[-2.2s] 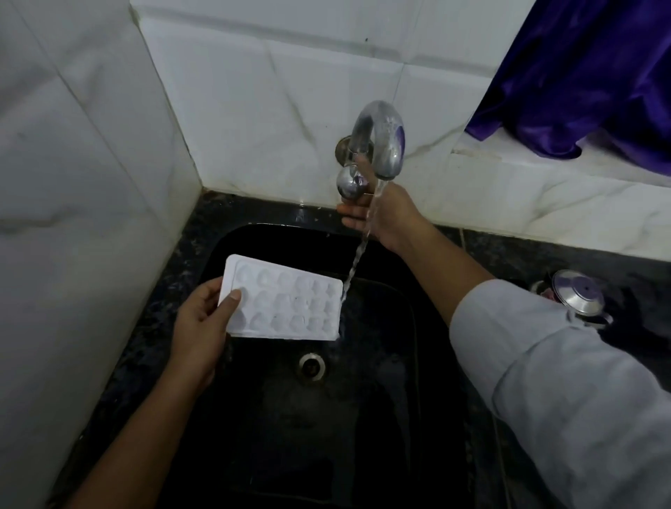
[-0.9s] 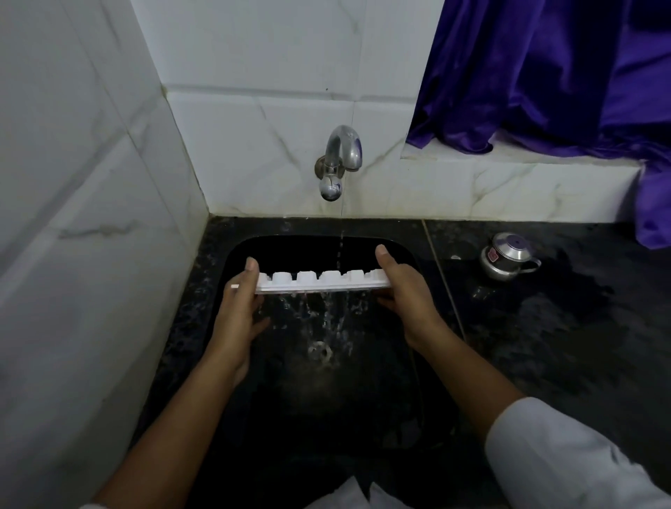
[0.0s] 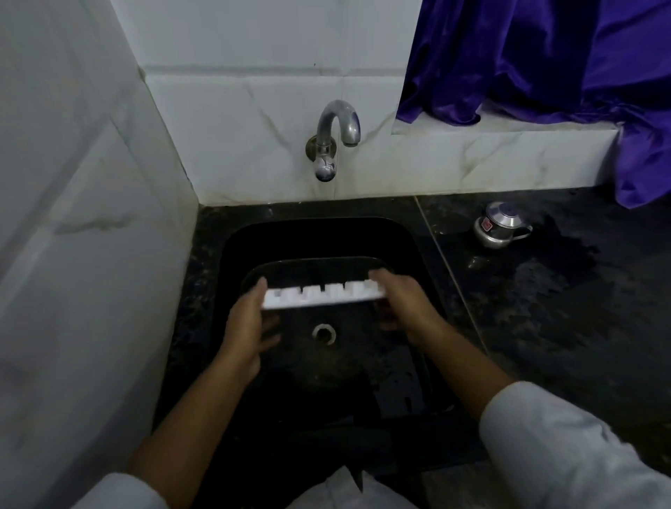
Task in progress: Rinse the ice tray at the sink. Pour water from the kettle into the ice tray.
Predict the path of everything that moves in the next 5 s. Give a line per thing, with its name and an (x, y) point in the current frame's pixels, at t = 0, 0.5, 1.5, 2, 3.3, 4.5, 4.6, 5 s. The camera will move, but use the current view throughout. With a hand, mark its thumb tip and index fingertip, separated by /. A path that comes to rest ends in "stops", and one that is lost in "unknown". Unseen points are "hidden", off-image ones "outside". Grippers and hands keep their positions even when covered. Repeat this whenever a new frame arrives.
white plastic ice tray: (322, 295) (325, 252) (315, 224) (326, 250) (564, 296) (574, 306) stops
small steel kettle with lid: (499, 226) (499, 226) (499, 226) (499, 226) (499, 226) (499, 224) (497, 224) (535, 222)
left hand: (263, 276)/(275, 278) (255, 238)/(261, 235) (242, 214)/(241, 204) (262, 238)/(263, 236) (558, 307)/(529, 305) (585, 329)/(527, 301) stops
right hand: (369, 269)/(365, 281) (385, 232)/(377, 240) (384, 203)/(374, 211) (385, 229)/(377, 245) (620, 287)/(618, 291) (536, 226)/(531, 237) (531, 226)/(529, 236) (572, 221)/(583, 226)

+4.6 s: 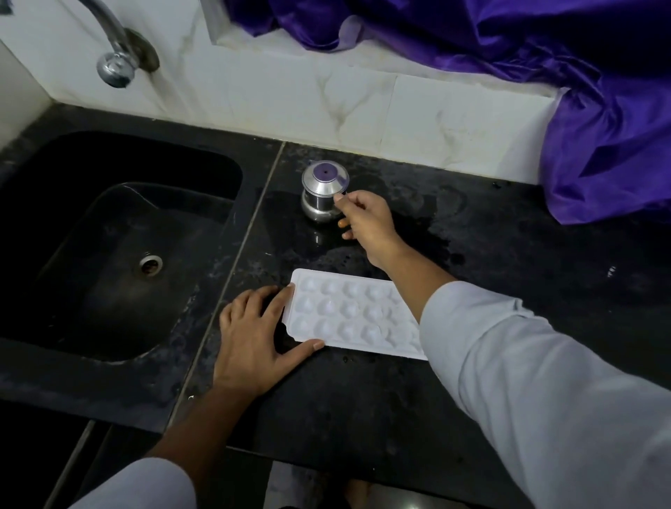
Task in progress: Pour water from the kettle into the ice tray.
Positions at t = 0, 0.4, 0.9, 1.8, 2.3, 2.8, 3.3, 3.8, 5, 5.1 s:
small steel kettle with lid: (324, 191) (350, 196) (498, 270) (489, 288) (495, 255) (455, 276) (471, 258) (433, 261) (415, 247) (409, 256)
right hand: (337, 199)/(338, 212) (376, 203)/(376, 211) (545, 253)/(565, 274) (507, 254)/(526, 289) (542, 232)/(546, 247) (465, 242)/(493, 275) (506, 228)/(511, 242) (445, 224)/(467, 257) (433, 207)/(442, 238) (414, 219)/(443, 248)

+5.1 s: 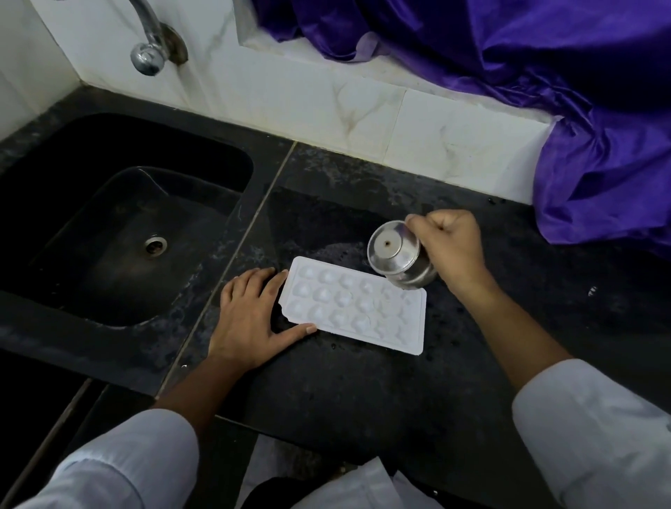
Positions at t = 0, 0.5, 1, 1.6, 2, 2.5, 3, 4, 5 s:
small steel kettle with lid: (402, 254) (407, 258) (404, 226) (375, 253) (398, 218) (349, 244) (366, 238) (340, 265) (365, 275)
right hand: (409, 218)/(432, 246) (414, 222)/(435, 250) (431, 190)/(431, 203) (376, 218)/(402, 240) (428, 186)/(429, 200) (349, 210)/(377, 229) (382, 202)/(386, 224) (337, 229)/(367, 250) (364, 240)/(395, 263)

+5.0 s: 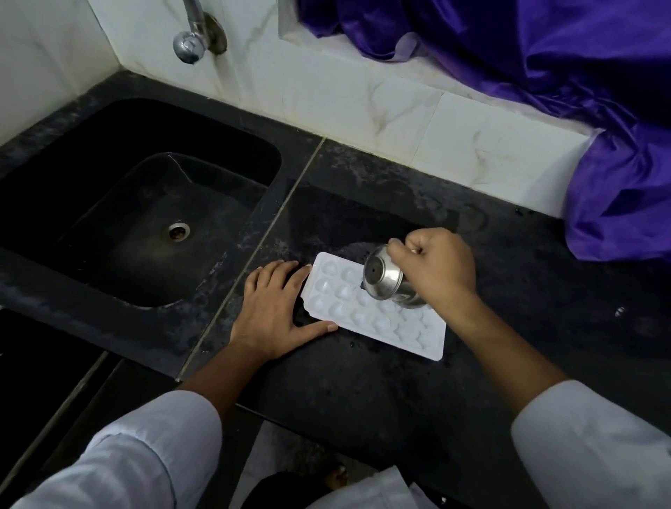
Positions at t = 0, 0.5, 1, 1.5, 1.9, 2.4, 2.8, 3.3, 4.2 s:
small steel kettle with lid: (393, 276) (409, 271) (435, 265) (409, 278) (440, 280) (469, 281) (437, 291) (488, 279) (464, 301)
right hand: (394, 240)/(425, 266) (423, 234)/(439, 264) (458, 226)/(459, 257) (408, 244)/(438, 271) (466, 245)/(467, 271) (492, 245)/(504, 283) (439, 258)/(470, 290) (528, 254)/(531, 270) (474, 268)/(501, 301)

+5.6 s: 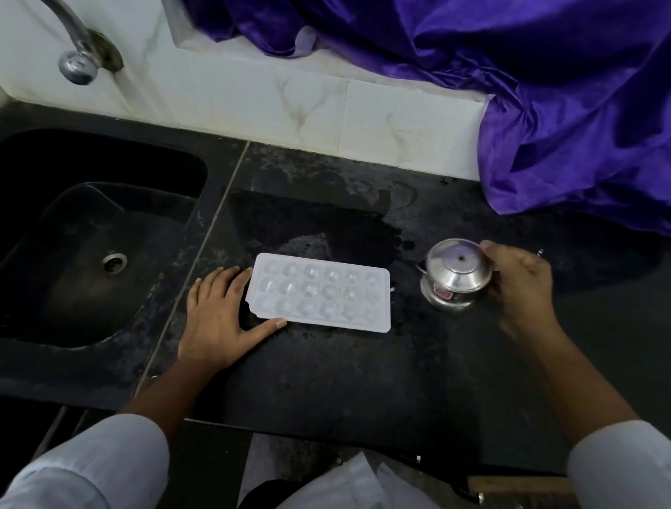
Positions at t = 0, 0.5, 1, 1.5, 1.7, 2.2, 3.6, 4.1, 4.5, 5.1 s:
small steel kettle with lid: (455, 274) (436, 292) (427, 294) (428, 275) (399, 287) (414, 285) (397, 267) (341, 279) (347, 274) (326, 265)
right hand: (482, 243)/(487, 265) (447, 257)/(478, 288) (436, 260)/(464, 290) (451, 239)/(460, 273) (402, 256)/(435, 281) (424, 249)/(451, 281) (420, 229)/(420, 248) (334, 248)/(368, 267) (344, 239)/(378, 261) (327, 228)/(363, 249)

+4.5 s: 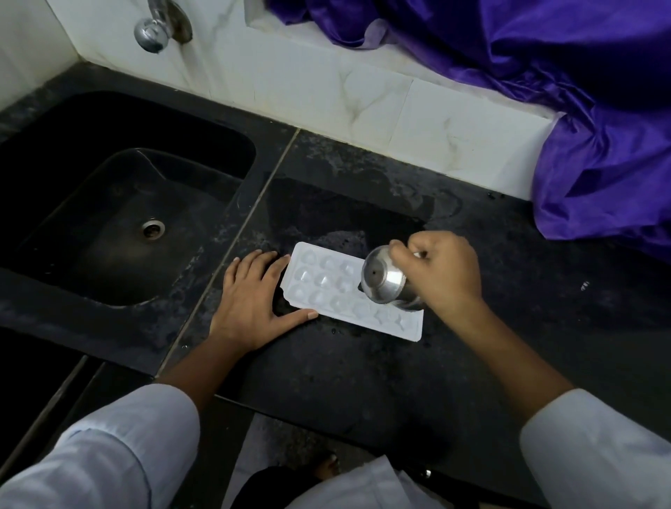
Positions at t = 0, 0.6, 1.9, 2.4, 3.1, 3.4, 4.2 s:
small steel kettle with lid: (392, 277) (374, 265) (336, 265) (332, 265) (385, 199) (385, 191) (386, 193)
right hand: (393, 241)/(426, 269) (378, 227)/(414, 254) (332, 229)/(367, 250) (329, 234)/(360, 254) (422, 185)/(419, 211) (391, 200)/(383, 211) (412, 191)/(412, 200)

